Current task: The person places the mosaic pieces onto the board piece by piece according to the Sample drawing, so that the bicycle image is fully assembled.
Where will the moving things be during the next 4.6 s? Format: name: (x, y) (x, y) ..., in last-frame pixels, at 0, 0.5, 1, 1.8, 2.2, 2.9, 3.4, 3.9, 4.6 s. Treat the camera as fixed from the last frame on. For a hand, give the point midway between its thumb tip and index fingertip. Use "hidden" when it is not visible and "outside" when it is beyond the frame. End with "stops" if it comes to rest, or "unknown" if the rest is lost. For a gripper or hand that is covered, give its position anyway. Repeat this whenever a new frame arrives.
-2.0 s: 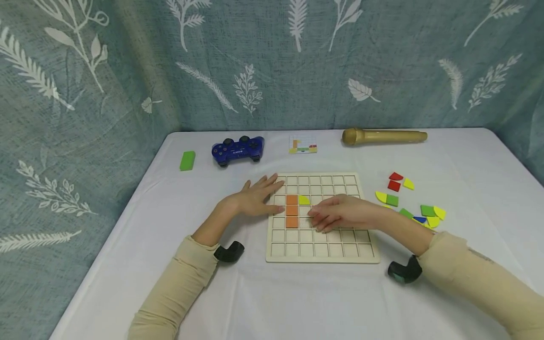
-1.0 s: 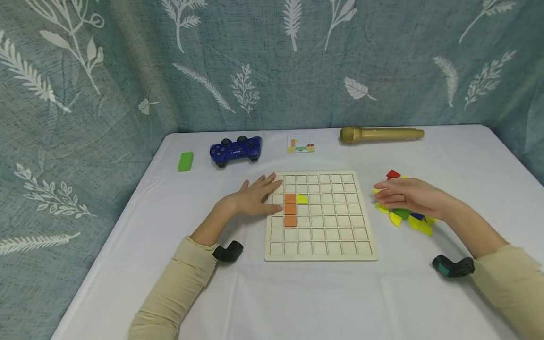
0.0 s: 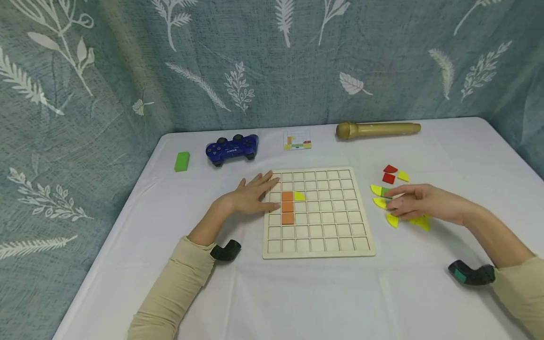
yellow quarter-circle mosaic piece: (392, 220) (392, 220) (392, 221) (378, 208) (352, 206) (309, 225) (286, 227) (277, 231) (275, 233)
right hand: (375, 200) (372, 215) (370, 219) (360, 206) (339, 204) (297, 220) (275, 224) (267, 227) (264, 220)

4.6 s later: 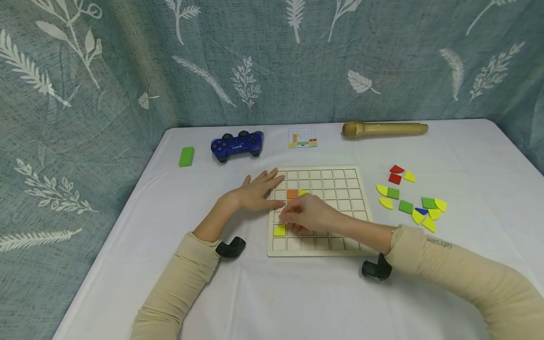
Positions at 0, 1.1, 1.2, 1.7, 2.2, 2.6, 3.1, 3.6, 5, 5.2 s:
right hand: (270, 218) (263, 213) (267, 210) (291, 193) (324, 180) (348, 172) (372, 167) (404, 168) (420, 197) (420, 198)

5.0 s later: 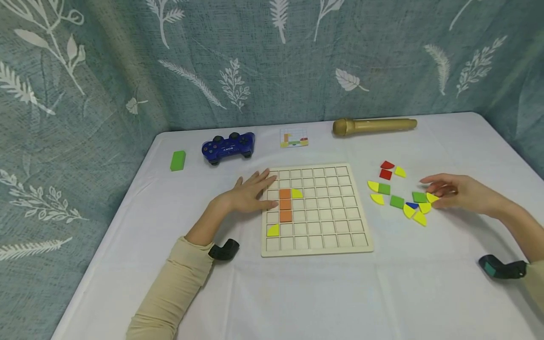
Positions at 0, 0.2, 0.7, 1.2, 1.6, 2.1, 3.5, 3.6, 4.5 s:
yellow quarter-circle mosaic piece: (432, 198) (434, 198) (434, 184) (408, 178) (373, 189) (339, 211) (277, 243) stops
right hand: (410, 192) (410, 193) (411, 185) (389, 180) (359, 190) (328, 208) (267, 240) (265, 240) (263, 232)

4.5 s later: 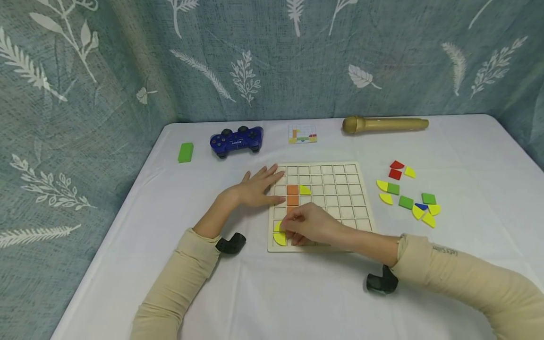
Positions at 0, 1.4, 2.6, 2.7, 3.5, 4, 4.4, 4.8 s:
yellow quarter-circle mosaic piece: (429, 220) (429, 220) (429, 220) (429, 220) (429, 220) (427, 221) (429, 221) (426, 204)
right hand: (271, 227) (316, 208) (406, 191) (412, 192) (411, 204) (405, 214) (405, 215) (404, 204)

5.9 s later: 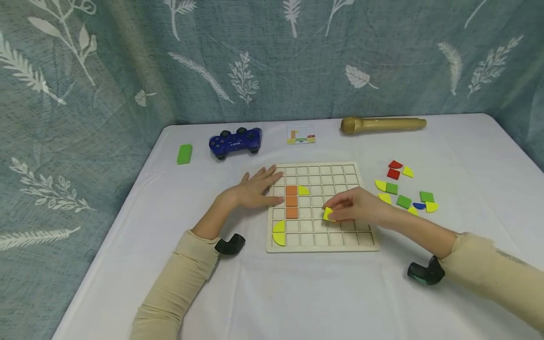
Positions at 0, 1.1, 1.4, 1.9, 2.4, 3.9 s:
yellow quarter-circle mosaic piece: (328, 214) (296, 224) (294, 225) stops
right hand: (315, 212) (285, 221) (283, 222) (280, 218) (283, 217) (394, 183)

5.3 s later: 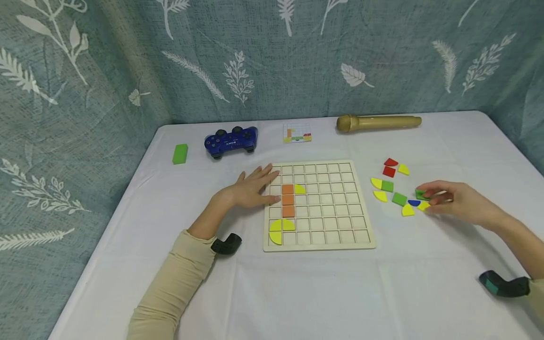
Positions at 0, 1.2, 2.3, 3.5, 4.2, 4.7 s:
yellow quarter-circle mosaic piece: (423, 206) (419, 203) (359, 215) (318, 225) (298, 232) (289, 235)
right hand: (404, 200) (403, 200) (344, 209) (305, 220) (286, 227) (281, 232)

